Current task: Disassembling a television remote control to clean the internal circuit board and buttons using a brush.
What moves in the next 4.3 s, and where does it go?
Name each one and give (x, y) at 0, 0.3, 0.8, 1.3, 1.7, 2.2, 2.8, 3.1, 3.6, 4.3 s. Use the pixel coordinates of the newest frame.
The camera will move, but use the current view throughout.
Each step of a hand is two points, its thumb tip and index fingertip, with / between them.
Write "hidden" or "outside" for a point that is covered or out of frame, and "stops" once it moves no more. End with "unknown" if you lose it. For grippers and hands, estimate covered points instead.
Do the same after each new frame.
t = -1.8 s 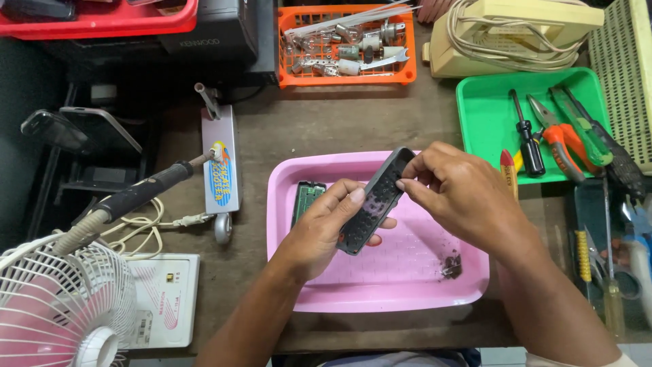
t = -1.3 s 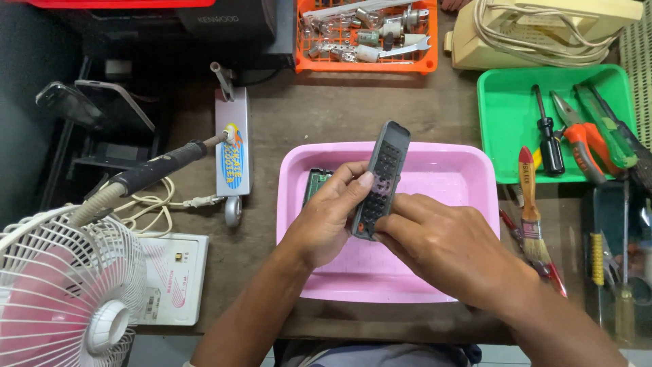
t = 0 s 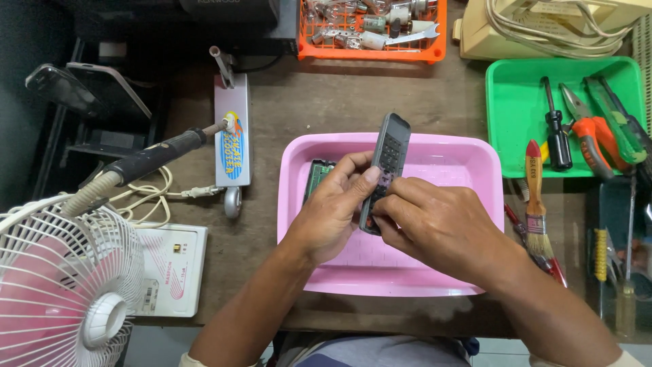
gray remote control front shell: (385, 171) (387, 171) (393, 184) (403, 180) (372, 168) (362, 184) (360, 184) (361, 190) (397, 195) (412, 207)
black rubber keypad: (386, 173) (388, 171) (391, 188) (395, 181) (365, 165) (361, 178) (360, 177) (374, 182) (395, 190) (411, 202)
left hand: (374, 169)/(387, 162) (373, 171)/(387, 161) (377, 175)/(396, 167) (343, 164)/(371, 148) (354, 181)/(357, 126) (347, 171)/(374, 152) (343, 168)/(373, 156) (341, 170)/(365, 171) (364, 170)/(396, 178) (395, 191)/(415, 184)
right hand: (382, 211)/(385, 211) (382, 211)/(384, 212) (440, 163)/(437, 151) (453, 146)/(439, 142) (431, 162)/(431, 178) (403, 226)/(394, 214) (394, 224)/(392, 217) (404, 209)/(395, 201) (426, 225)/(407, 212) (529, 202)/(551, 194)

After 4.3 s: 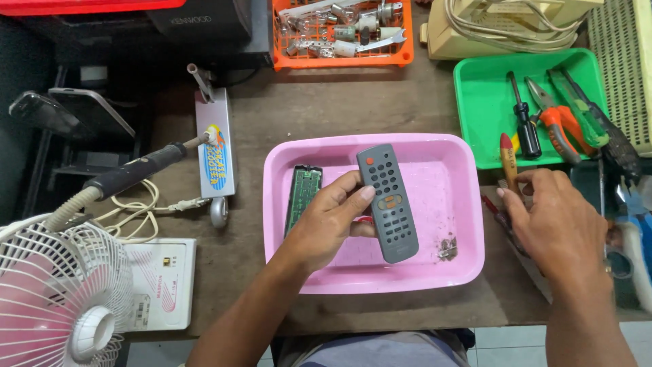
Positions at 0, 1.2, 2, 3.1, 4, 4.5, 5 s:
gray remote control front shell: (388, 203) (391, 204) (403, 211) (404, 207) (417, 221) (416, 223) (412, 220)
red-tipped wooden paintbrush: (512, 181) (467, 229) (480, 229) (479, 321) (525, 210) (523, 232) (482, 259)
black rubber keypad: (387, 199) (391, 199) (404, 207) (405, 203) (421, 218) (418, 220) (415, 216)
left hand: (371, 189)/(391, 182) (379, 191)/(394, 191) (391, 198)/(406, 193) (394, 195)/(409, 190) (408, 211)/(423, 208) (405, 212)/(421, 207) (403, 212)/(416, 210)
right hand: (504, 192)/(525, 183) (453, 229)/(459, 224) (464, 233)/(460, 212) (475, 336)/(436, 310) (492, 202)/(495, 185) (492, 224)/(494, 210) (451, 259)/(448, 244)

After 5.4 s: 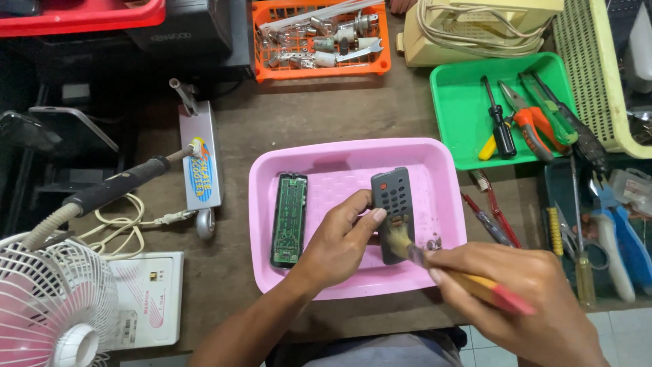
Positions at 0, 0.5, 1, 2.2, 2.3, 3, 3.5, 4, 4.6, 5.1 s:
gray remote control front shell: (393, 215) (393, 218) (388, 214) (362, 200) (360, 200) (354, 187) (351, 188) (323, 168) (280, 150) (281, 149)
red-tipped wooden paintbrush: (458, 273) (468, 277) (464, 284) hidden hidden (504, 241) (471, 273) (461, 219) (419, 230) (420, 206)
black rubber keypad: (394, 211) (394, 213) (389, 211) (362, 196) (360, 197) (354, 184) (352, 186) (324, 167) (280, 152) (282, 150)
left hand: (383, 210)/(398, 202) (382, 212)/(399, 206) (375, 207)/(390, 203) (343, 189)/(360, 177) (341, 189)/(357, 176) (344, 189)/(350, 171) (345, 190)/(350, 171) (319, 184)/(318, 164) (280, 169)/(269, 145) (282, 167)/(269, 142)
right hand: (436, 277)/(431, 262) (443, 280)/(436, 257) (443, 288)/(437, 266) outside outside (478, 238)/(484, 217) (441, 273)/(437, 254) (440, 222)/(436, 210) (411, 233)/(402, 234) (417, 208)/(412, 205)

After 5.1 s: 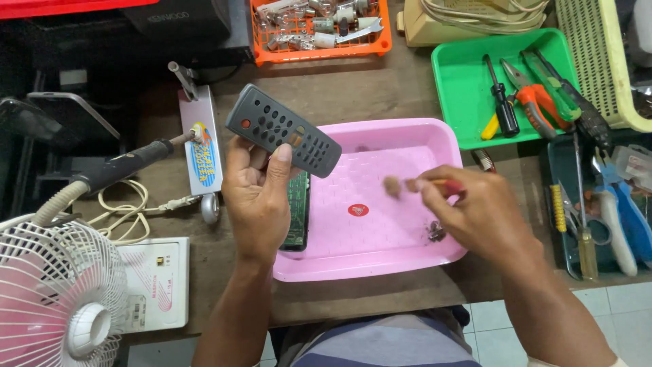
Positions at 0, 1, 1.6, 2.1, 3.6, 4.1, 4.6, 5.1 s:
gray remote control front shell: (284, 131) (308, 138) (321, 144) (336, 159) (360, 179) (362, 182) (379, 186) (371, 194)
red-tipped wooden paintbrush: (424, 187) (442, 177) (450, 201) (453, 170) (497, 120) (484, 132) (474, 130) (474, 130)
black rubber keypad: (285, 131) (308, 138) (321, 143) (335, 156) (360, 176) (361, 178) (378, 183) hidden
left hand: (285, 148)/(272, 123) (305, 153)/(296, 128) (316, 156)/(314, 138) (329, 163)/(331, 141) (353, 181)/(362, 155) (352, 181)/(362, 151) (368, 184)/(380, 150) (363, 180)/(378, 160)
right hand: (420, 188)/(415, 186) (453, 202)/(441, 190) (451, 218)/(430, 192) (441, 186)/(434, 171) (491, 131)/(490, 110) (502, 163)/(479, 134) (426, 207)/(412, 185) (384, 226)/(378, 210)

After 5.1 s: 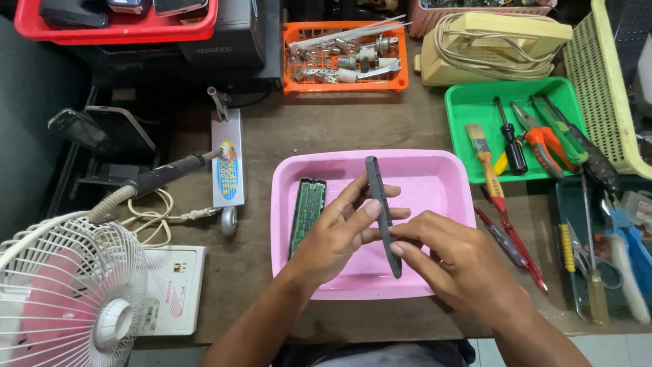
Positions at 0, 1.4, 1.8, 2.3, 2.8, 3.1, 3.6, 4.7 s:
gray remote control front shell: (383, 216) (368, 219) (366, 218) (354, 205) (353, 204) (354, 205) (357, 205) (351, 202)
black rubber keypad: hidden (370, 215) (368, 214) (355, 199) (355, 198) (356, 199) (358, 200) (352, 195)
left hand: (377, 202)/(392, 185) (362, 195)/(391, 185) (360, 192)/(389, 180) (336, 180)/(353, 163) (336, 180)/(356, 166) (336, 180)/(359, 168) (341, 181)/(361, 170) (330, 177)/(354, 167)
right hand: (394, 248)/(389, 232) (398, 185)/(398, 181) (398, 183)/(397, 178) (363, 243)/(367, 240) (368, 234)/(372, 237) (371, 229)/(371, 226) (372, 225)/(372, 223) (377, 214)/(379, 218)

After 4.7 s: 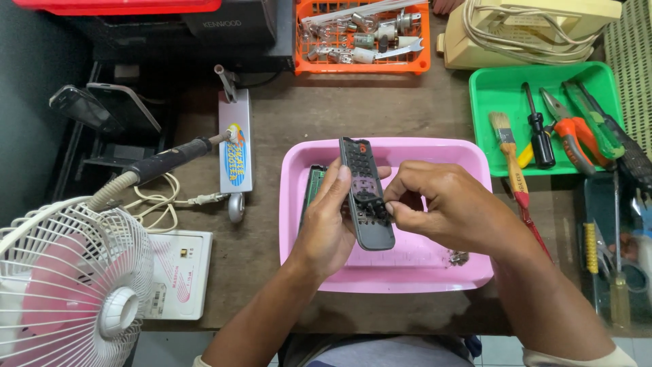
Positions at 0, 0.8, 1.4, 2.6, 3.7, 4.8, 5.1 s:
gray remote control front shell: (366, 194) (366, 190) (369, 190) (366, 199) (363, 199) (376, 207) (381, 206)
black rubber keypad: (367, 187) (367, 182) (371, 183) (379, 186) (379, 194) (389, 197) (396, 196)
left hand: (345, 168)/(370, 157) (345, 170)/(358, 144) (354, 174)/(361, 141) (360, 177)/(380, 153) (361, 179)/(375, 158) (385, 199)/(385, 161) (383, 196)/(387, 159)
right hand: (393, 208)/(396, 212) (390, 201)/(393, 202) (395, 200)/(396, 203) (415, 181)/(416, 184) (413, 199)/(413, 204) (388, 187)/(389, 194) (397, 182)/(395, 191)

